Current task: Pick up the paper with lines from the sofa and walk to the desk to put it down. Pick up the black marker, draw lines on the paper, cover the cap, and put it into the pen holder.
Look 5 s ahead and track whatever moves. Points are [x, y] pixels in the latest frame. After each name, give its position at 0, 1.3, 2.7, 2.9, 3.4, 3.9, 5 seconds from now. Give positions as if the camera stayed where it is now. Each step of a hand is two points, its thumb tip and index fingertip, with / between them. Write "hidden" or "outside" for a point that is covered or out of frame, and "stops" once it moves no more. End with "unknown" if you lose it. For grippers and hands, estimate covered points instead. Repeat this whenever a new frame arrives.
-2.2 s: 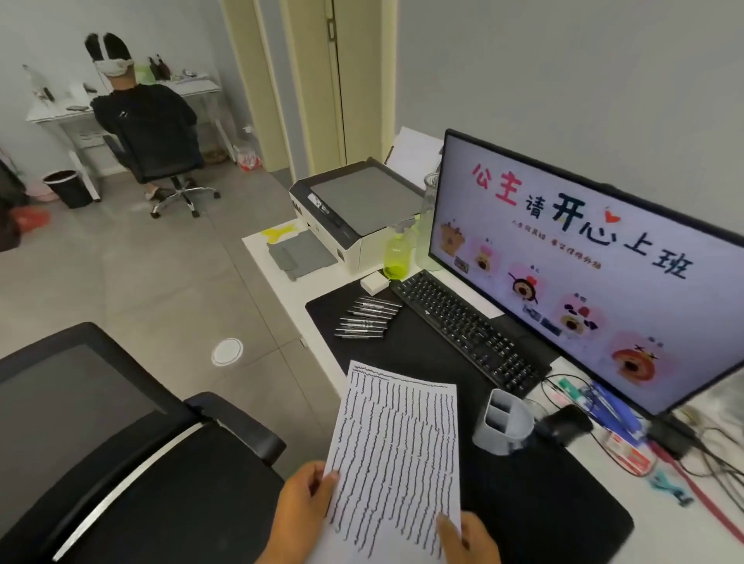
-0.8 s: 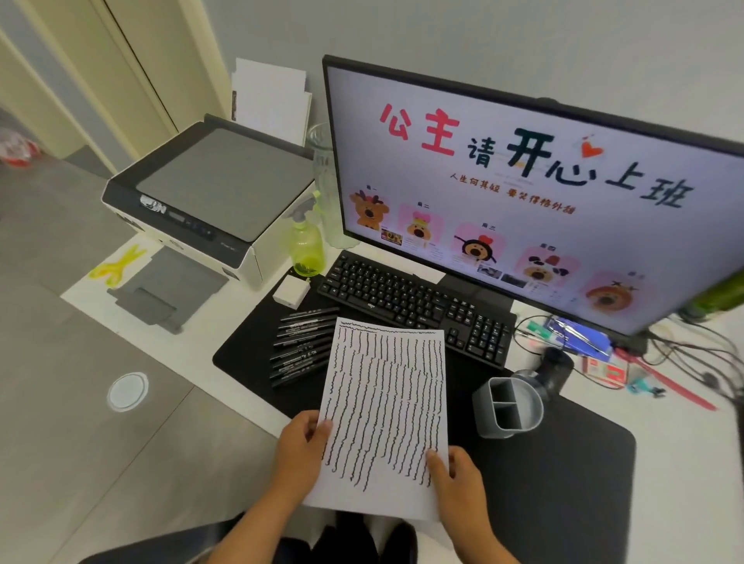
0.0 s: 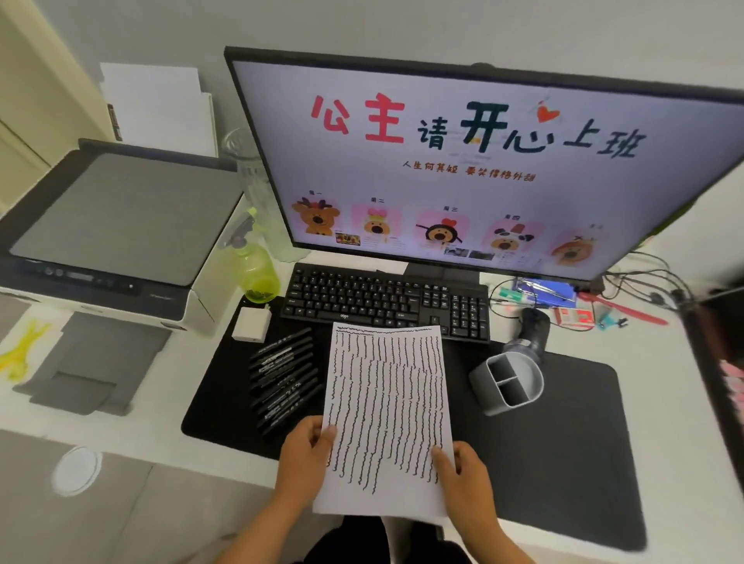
white paper with black lines: [385, 416] [374, 445] [367, 460] stops
black marker: [291, 409] [291, 409] [291, 409] [291, 409] [307, 403] [317, 402] [368, 479]
left hand: [332, 430]/[334, 427] [332, 440]/[336, 415] [332, 443]/[335, 419] [330, 446]/[335, 422] [307, 420]/[302, 401] [315, 414]/[312, 396] [347, 485]/[355, 469]
right hand: [437, 450]/[436, 453] [419, 446]/[435, 434] [419, 449]/[434, 439] [418, 449]/[434, 439] [425, 449]/[434, 440] [426, 449]/[432, 442] [375, 482]/[375, 476]

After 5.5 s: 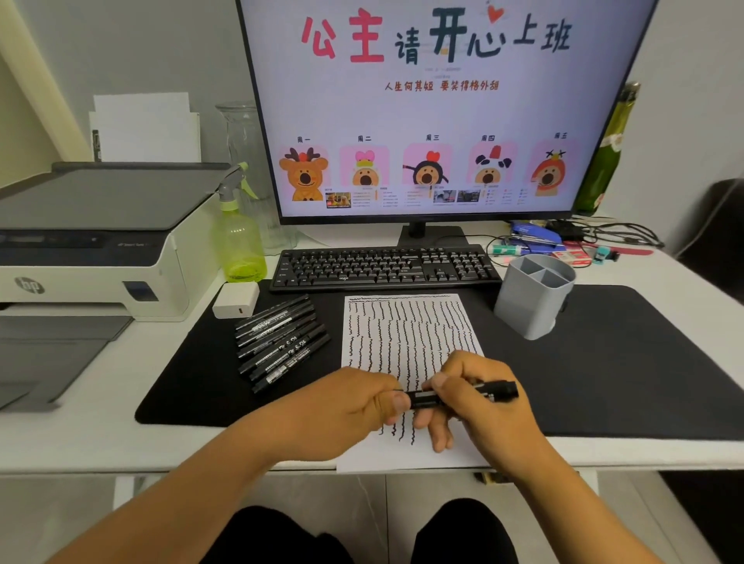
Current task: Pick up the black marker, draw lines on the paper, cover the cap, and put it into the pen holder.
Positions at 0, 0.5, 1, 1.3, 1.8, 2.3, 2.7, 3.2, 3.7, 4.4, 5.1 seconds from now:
white paper with black lines: [409, 370] [409, 370] [411, 358] stops
black marker: [448, 395] [557, 339] [513, 354] [485, 368] [460, 371] [462, 375] [463, 381] [489, 373] [479, 364] [473, 375] [559, 224]
left hand: [408, 394]/[392, 424] [366, 368]/[360, 377] [386, 363]/[374, 350] [386, 355]/[377, 337] [386, 352]/[376, 334] [383, 352]/[374, 331] [384, 352]/[375, 335] [385, 353]/[374, 340] [423, 375]/[419, 353] [432, 367]/[428, 376] [340, 341]/[337, 317]
right hand: [434, 371]/[433, 398] [544, 313]/[533, 326] [491, 334]/[476, 336] [457, 351]/[454, 368] [436, 358]/[439, 377] [439, 366]/[440, 385] [439, 372]/[442, 394] [466, 357]/[465, 377] [456, 346]/[447, 362] [464, 358]/[446, 356] [544, 221]/[557, 215]

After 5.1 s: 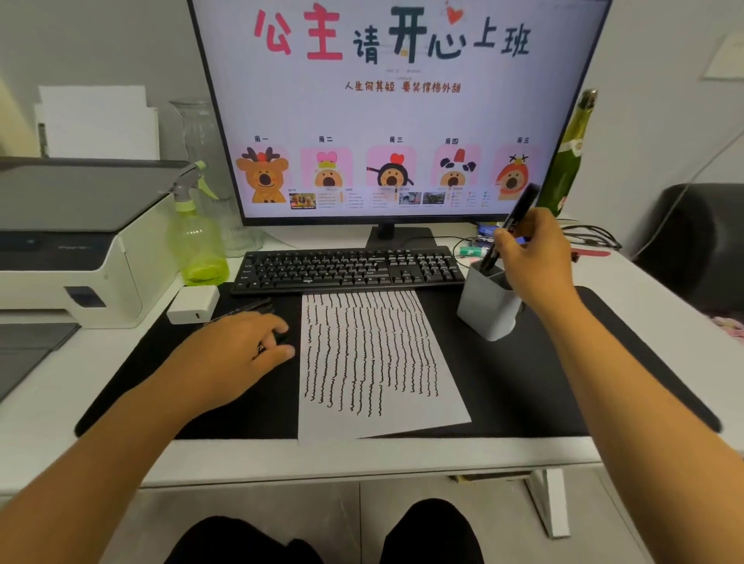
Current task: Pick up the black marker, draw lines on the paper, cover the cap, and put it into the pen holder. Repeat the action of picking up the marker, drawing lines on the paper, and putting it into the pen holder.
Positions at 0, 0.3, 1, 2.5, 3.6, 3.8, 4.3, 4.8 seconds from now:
black marker: [509, 228] [490, 238] [476, 254] stops
black marker: hidden hidden [263, 351] [404, 398] [420, 366] [417, 367] [418, 373] [417, 382]
left hand: [295, 347]/[294, 321] [269, 353]/[266, 332] [270, 359]/[266, 335] [361, 404]/[352, 407] [328, 367]/[319, 357] [327, 367]/[318, 355] [326, 367]/[319, 348] [326, 366]/[319, 348]
right hand: [499, 225]/[512, 218] [480, 239]/[495, 234] [471, 262]/[486, 276] [392, 368]/[379, 395] [404, 353]/[405, 369] [400, 354]/[402, 373] [402, 364]/[402, 384] [400, 372]/[400, 397]

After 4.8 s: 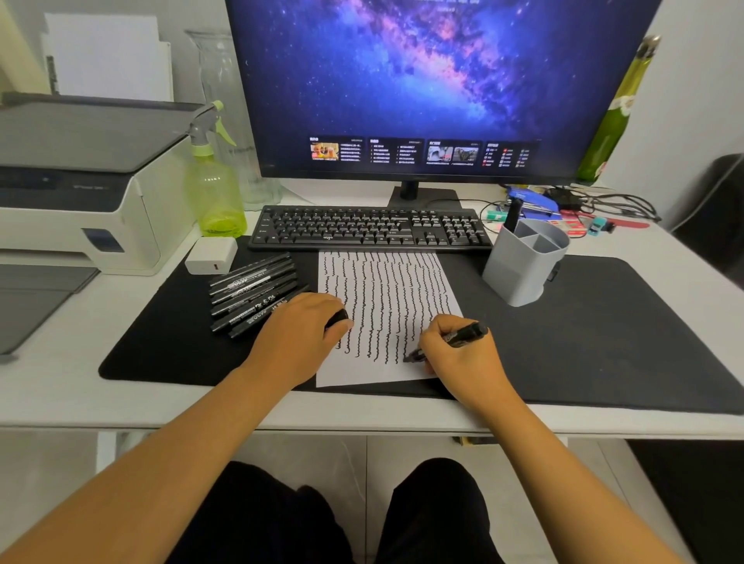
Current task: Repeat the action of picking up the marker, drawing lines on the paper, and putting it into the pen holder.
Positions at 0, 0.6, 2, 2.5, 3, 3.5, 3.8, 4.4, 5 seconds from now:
black marker: [448, 342] [463, 329] [441, 292] [564, 183] [530, 209] [523, 214] stops
black marker: [263, 315] [263, 315] hidden [287, 300] [288, 303] [320, 281] [360, 302] [500, 338] [457, 332]
left hand: [347, 323]/[340, 305] [380, 331]/[374, 310] [376, 320]/[383, 264] [289, 320]/[275, 293] [284, 314]/[279, 297] [325, 283]/[324, 279] [355, 290]/[356, 283] [330, 350]/[328, 366] [344, 334]/[335, 318]
right hand: [424, 333]/[426, 357] [439, 309]/[426, 324] [440, 308]/[429, 302] [559, 171]/[569, 172] [525, 215]/[526, 227] [476, 240]/[473, 223] [383, 326]/[366, 307] [466, 317]/[469, 335] [434, 317]/[432, 334]

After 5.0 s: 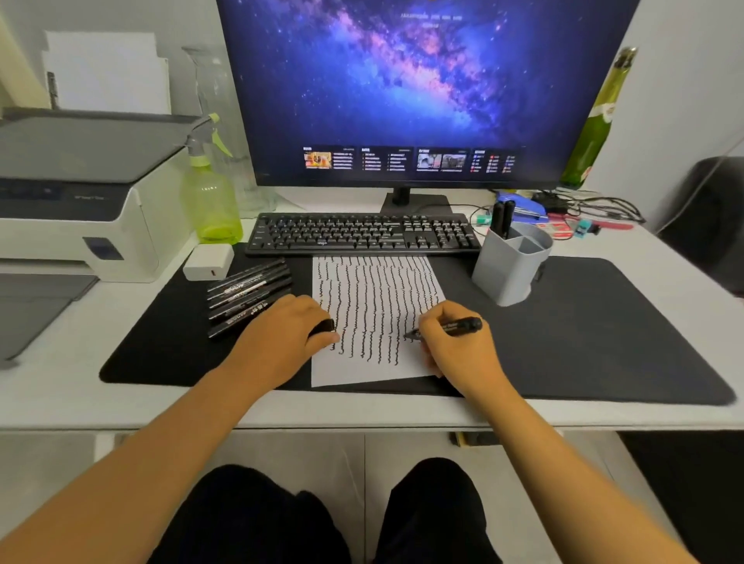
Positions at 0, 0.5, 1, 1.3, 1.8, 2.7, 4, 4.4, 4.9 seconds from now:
black marker: [444, 329] [443, 334] [443, 341] [479, 335] [432, 337] [441, 300] [512, 215] [505, 211] [505, 211]
black marker: [245, 315] [245, 315] [245, 315] [245, 315] [245, 315] [245, 315] [282, 301] [351, 282] [410, 318]
left hand: [337, 335]/[329, 320] [336, 334]/[325, 318] [336, 335]/[326, 318] [343, 330]/[334, 311] [389, 353]/[387, 327] [403, 320]/[409, 313] [291, 303]/[287, 287] [341, 269]/[340, 242] [374, 334]/[370, 339]
right hand: [423, 317]/[422, 333] [424, 326]/[427, 345] [422, 334]/[425, 355] [461, 313]/[449, 330] [407, 318]/[399, 331] [414, 304]/[405, 297] [489, 230]/[517, 253] [382, 307]/[384, 291] [400, 303]/[397, 324]

